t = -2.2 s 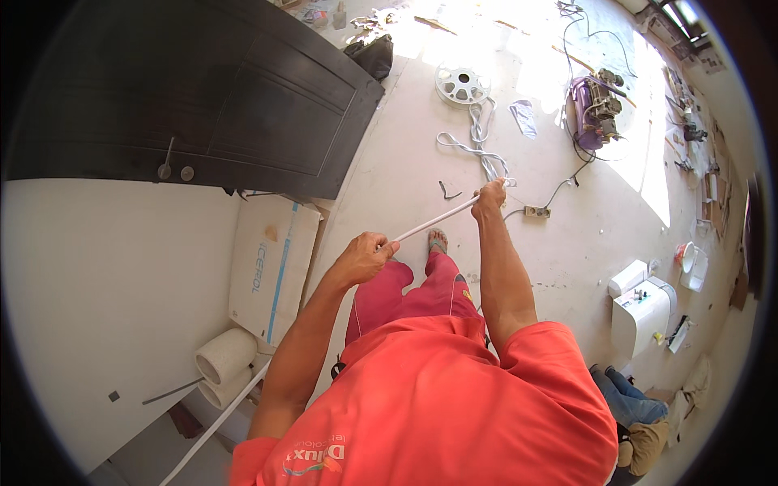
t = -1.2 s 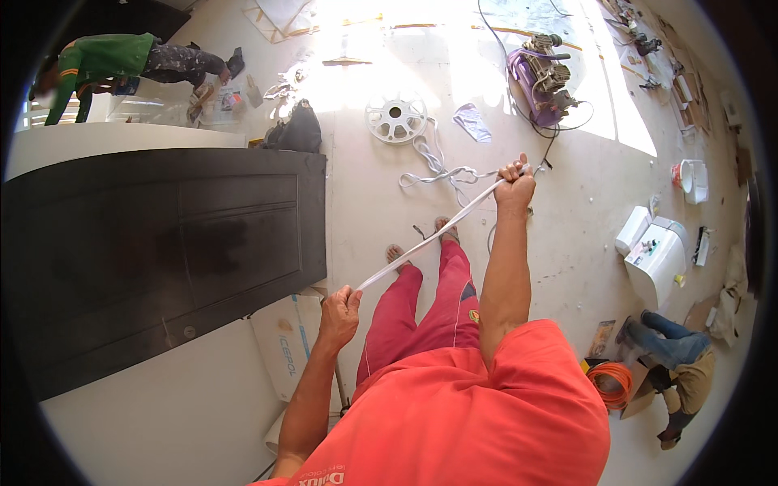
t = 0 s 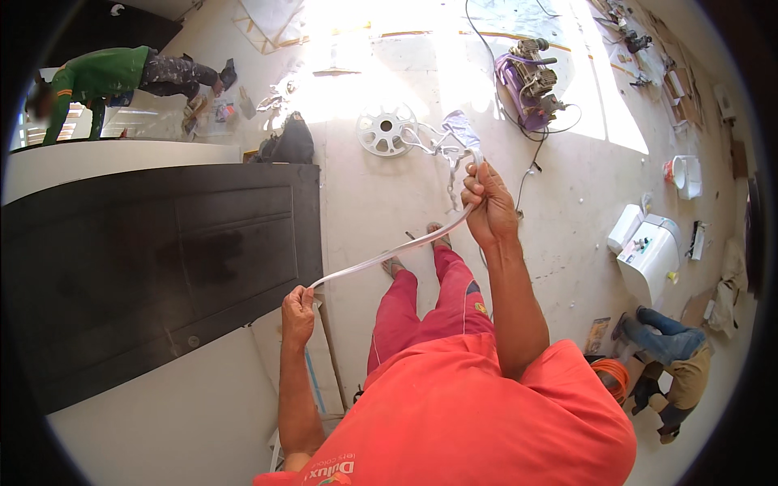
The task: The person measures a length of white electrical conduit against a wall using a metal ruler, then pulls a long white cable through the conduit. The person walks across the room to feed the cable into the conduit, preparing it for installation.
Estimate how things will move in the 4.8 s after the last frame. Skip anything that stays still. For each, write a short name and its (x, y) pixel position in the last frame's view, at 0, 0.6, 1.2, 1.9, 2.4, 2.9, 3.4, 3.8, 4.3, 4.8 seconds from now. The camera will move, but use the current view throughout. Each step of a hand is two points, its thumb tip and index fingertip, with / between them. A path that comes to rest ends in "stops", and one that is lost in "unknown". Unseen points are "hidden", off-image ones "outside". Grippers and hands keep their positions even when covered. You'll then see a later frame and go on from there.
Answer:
long white flat cable: (395, 252) (387, 273) (395, 241) (386, 198) (381, 163) (384, 171) (379, 170) (371, 164) (360, 150) (377, 92)
white plastic cable reel: (387, 128) (387, 128) (387, 128) (387, 128) (387, 128) (382, 122) (335, 42) stops
left hand: (310, 284)/(304, 304) (288, 291)/(287, 311) (331, 253)/(325, 277) (364, 204)/(361, 222) (361, 220)/(356, 236) (353, 230)/(352, 244) (352, 233)/(349, 247) (346, 211)/(341, 230) (335, 197)/(332, 213) (323, 188)/(319, 206)
right hand: (488, 164)/(476, 161) (435, 227)/(434, 227) (419, 187)/(419, 192) (393, 186)/(403, 196) (380, 142)/(378, 140) (362, 108)/(367, 102) (406, 128)/(399, 123) (382, 162)/(382, 150) (376, 106)/(375, 112) (417, 19)/(413, 28)

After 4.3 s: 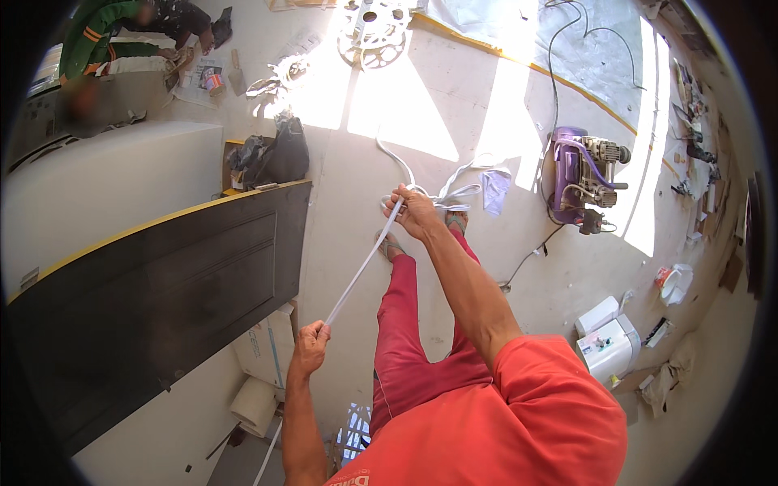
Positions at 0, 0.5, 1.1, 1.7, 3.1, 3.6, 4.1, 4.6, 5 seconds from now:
long white flat cable: (366, 261) (409, 207) (387, 240) (395, 169) (410, 22) outside outside hidden hidden
left hand: (329, 325)/(324, 339) (317, 311)/(310, 325) (342, 307)/(341, 315) (343, 286)/(342, 294) outside outside outside outside outside
right hand: (400, 184)/(396, 191) (507, 81)/(495, 90) (498, 60)/(495, 65) (460, 43)/(477, 34) outside outside outside unknown

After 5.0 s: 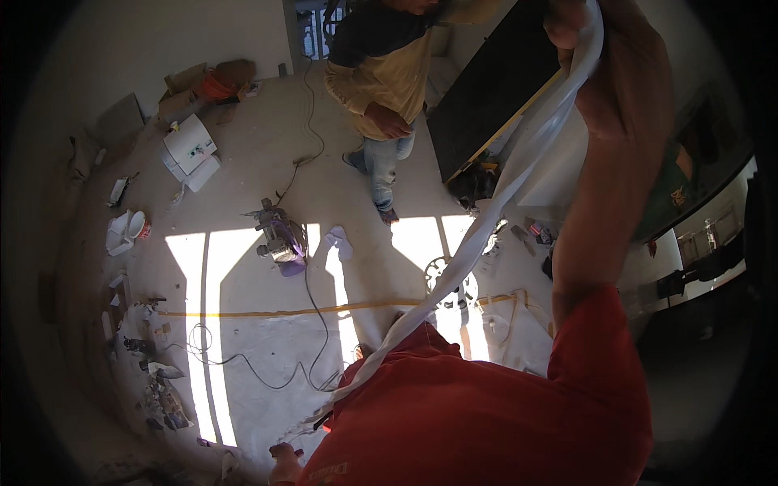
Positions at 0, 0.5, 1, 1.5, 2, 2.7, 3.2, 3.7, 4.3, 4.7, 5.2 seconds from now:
long white flat cable: (462, 261) (282, 284) (345, 234) (357, 144) (389, 133) (416, 221) (612, 271) (603, 260) (550, 259) (585, 248) (590, 281)
left hand: (299, 449)/(279, 444) (217, 452)/(213, 451) (307, 390)/(305, 379) (334, 91)/(370, 101) (401, 135)/(407, 137) (501, 115)/(484, 123) (517, 54)/(510, 48) (517, 46)/(508, 45) (524, 24)/(513, 30) (549, 68)/(538, 74) (537, 70)/(527, 77)
right hand: outside outside outside (368, 25)/(355, 50) (386, 59)/(373, 80) (374, 312)/(378, 319) (581, 288)/(566, 290) (610, 373)/(603, 375) (503, 415)/(504, 404) (566, 383)/(561, 384) (573, 445)/(555, 439)

